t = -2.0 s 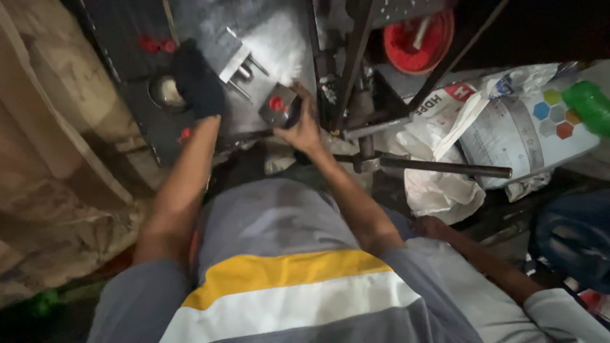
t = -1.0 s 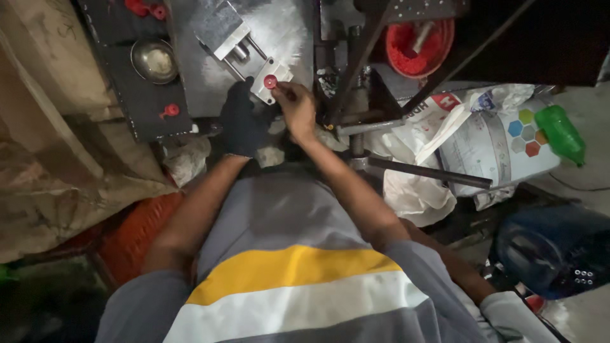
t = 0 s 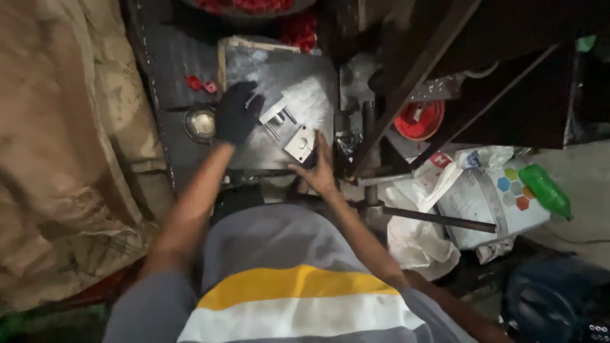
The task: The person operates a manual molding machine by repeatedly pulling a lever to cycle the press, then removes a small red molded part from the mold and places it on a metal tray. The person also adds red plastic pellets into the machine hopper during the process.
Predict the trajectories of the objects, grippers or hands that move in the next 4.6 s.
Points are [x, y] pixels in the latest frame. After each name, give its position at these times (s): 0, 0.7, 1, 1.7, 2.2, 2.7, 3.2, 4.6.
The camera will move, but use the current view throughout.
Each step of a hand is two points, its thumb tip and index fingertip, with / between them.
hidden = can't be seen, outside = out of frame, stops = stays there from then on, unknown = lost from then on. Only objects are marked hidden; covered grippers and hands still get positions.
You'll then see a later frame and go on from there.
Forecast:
metal mold half with guide pins: [270, 108] [283, 107] [290, 106] [316, 97] [359, 83] [373, 77] [393, 96] [393, 96]
metal mold half with cavity: [302, 145] [303, 138] [298, 124] [323, 113] [364, 94] [374, 89] [391, 103] [391, 103]
steel clamp screw handle bar: [405, 214] [405, 214] [405, 214] [405, 214] [405, 214] [405, 214] [403, 218] [391, 217]
left hand: [259, 101]/[255, 88] [282, 93]/[283, 79] [292, 99]/[292, 81] [323, 125]/[298, 78] [369, 97]/[342, 56] [379, 83]/[371, 67] [307, 115]/[309, 110] [280, 204]/[274, 200]
right hand: [291, 162]/[318, 130] [287, 147]/[320, 116] [279, 134]/[318, 102] [403, 157]/[407, 151] [398, 157]/[401, 151] [398, 153]/[399, 150] [402, 205]/[409, 199] [462, 194]/[472, 208]

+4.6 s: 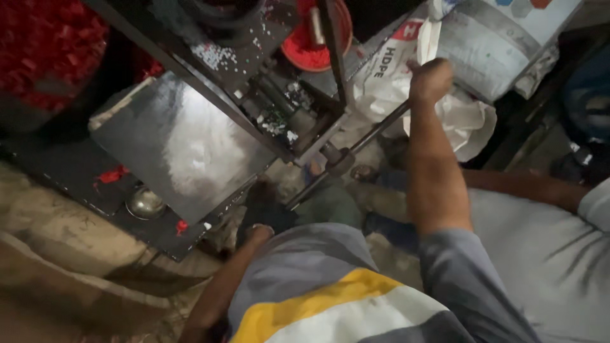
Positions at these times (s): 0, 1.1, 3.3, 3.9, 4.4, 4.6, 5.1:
steel clamp screw handle bar: [357, 148] [367, 145] [367, 145] [367, 145] [367, 145] [362, 143] [383, 135]
left hand: [269, 208]/[264, 206] [276, 124]/[283, 123] [273, 125]/[277, 121] [267, 130]/[257, 121] [287, 188]/[281, 191] [281, 190]/[274, 193] [309, 189]/[301, 189]
right hand: [409, 62]/[430, 67] outside outside outside outside outside [487, 36]/[479, 60]

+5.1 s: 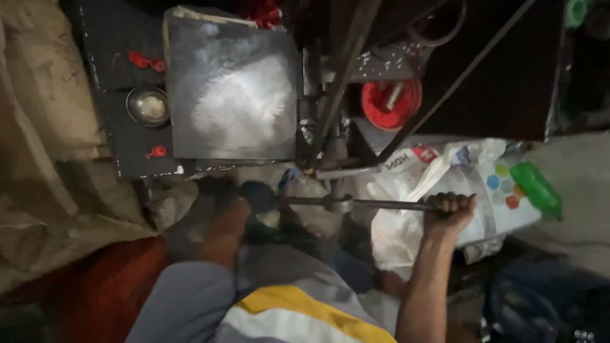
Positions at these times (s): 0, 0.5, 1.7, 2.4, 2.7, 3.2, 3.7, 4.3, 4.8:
metal mold half with guide pins: hidden hidden hidden [275, 95] [238, 103] [219, 99] [200, 98] [212, 92] [222, 89]
metal mold half with cavity: hidden hidden hidden [288, 112] [255, 124] [232, 118] [210, 112] [215, 107] [225, 104]
steel clamp screw handle bar: [362, 204] [330, 202] [360, 206] stops
small cylindrical metal scoop: [392, 96] [392, 96] [392, 96] [392, 96] [389, 96] [385, 95] [375, 95] [381, 94] [381, 94]
left hand: [273, 199]/[266, 194] [274, 190]/[270, 193] [289, 93]/[281, 65] [267, 121]/[245, 74] [242, 135]/[211, 90] [236, 135]/[197, 90] [220, 125]/[179, 93] [198, 93]/[197, 97] [225, 114]/[206, 77]
right hand: [477, 196]/[462, 206] [220, 230]/[217, 229] [340, 91]/[340, 86] [343, 82]/[349, 74] [334, 81]/[345, 69] [374, 98]/[369, 93] [351, 114]/[356, 109] [213, 124]/[230, 80] [227, 131]/[247, 86]

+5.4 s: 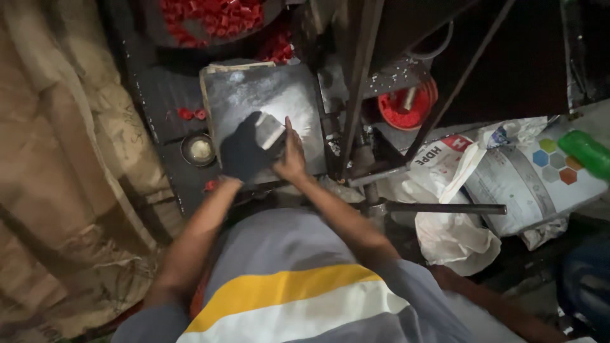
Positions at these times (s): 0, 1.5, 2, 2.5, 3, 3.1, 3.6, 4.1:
metal mold half with guide pins: [268, 130] [248, 132] [248, 132] [248, 132] [248, 132] [248, 132] [254, 131] [260, 123]
metal mold half with cavity: [278, 143] [294, 166] [292, 161] [287, 156] [278, 163] [278, 163] [291, 162] [272, 138]
left hand: [275, 145]/[255, 117] [294, 182]/[278, 159] [300, 178]/[278, 159] [285, 179]/[270, 159] [245, 166]/[242, 158] [229, 154]/[221, 146] [250, 125]/[243, 109] [259, 119]/[253, 100]
right hand: [266, 161]/[290, 119] [301, 168]/[302, 161] [297, 169]/[301, 167] [299, 162]/[301, 160] [264, 112]/[267, 105] [270, 156]/[280, 128] [283, 176]/[305, 147] [264, 154]/[287, 116]

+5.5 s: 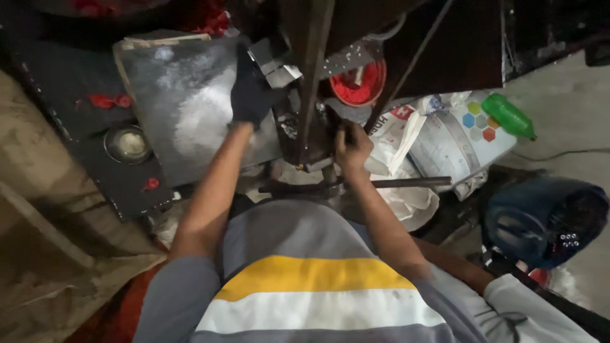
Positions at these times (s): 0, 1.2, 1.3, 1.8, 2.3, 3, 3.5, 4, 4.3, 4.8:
metal mold half with guide pins: [270, 62] [313, 90] [324, 92] [330, 95] [339, 82] stops
metal mold half with cavity: [283, 76] [320, 97] [330, 97] [332, 101] [336, 86] stops
steel clamp screw handle bar: [367, 185] [343, 204] [324, 208] [341, 198] [336, 193] [348, 187] [342, 183] [365, 184] stops
left hand: [289, 89]/[248, 47] [276, 95]/[263, 87] [278, 99]/[267, 90] [263, 112]/[255, 103] [260, 216]/[260, 204] [276, 210]/[269, 209] [219, 200]/[218, 195] [310, 129]/[309, 125] [308, 128]/[311, 126] [314, 132]/[316, 127]
right hand: [344, 127]/[345, 123] [338, 268]/[337, 257] [302, 272]/[292, 259] [357, 220]/[355, 202] [394, 177]/[389, 176] [436, 137]/[437, 145] [402, 136]/[408, 141] [582, 65]/[606, 61] outside outside

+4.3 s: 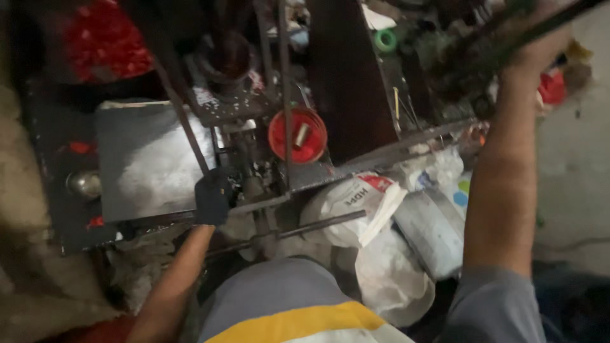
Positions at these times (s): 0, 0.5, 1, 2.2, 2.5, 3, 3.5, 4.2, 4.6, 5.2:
steel clamp screw handle bar: [284, 234] [284, 234] [284, 234] [284, 234] [284, 234] [284, 234] [287, 234] [308, 238] [284, 235] [282, 228]
dark metal press lever: [539, 27] [520, 34] [505, 45] [509, 44] [524, 32] [516, 13] [486, 40] hidden hidden hidden
left hand: [224, 173]/[230, 172] [225, 176]/[231, 172] [220, 179]/[227, 173] [219, 178]/[224, 177] [223, 175]/[228, 168] [212, 207]/[204, 182] [208, 260]/[201, 237] [231, 251]/[228, 245] [201, 227]/[208, 218] [148, 203]/[112, 193]
right hand: [522, 3]/[537, 17] [515, 3]/[516, 4] [506, 22]/[506, 23] [512, 38]/[513, 37] [510, 25]/[512, 23] [550, 56]/[546, 77] [532, 92]/[544, 90] [399, 215]/[382, 228] [150, 279]/[159, 275] [186, 219]/[187, 211]

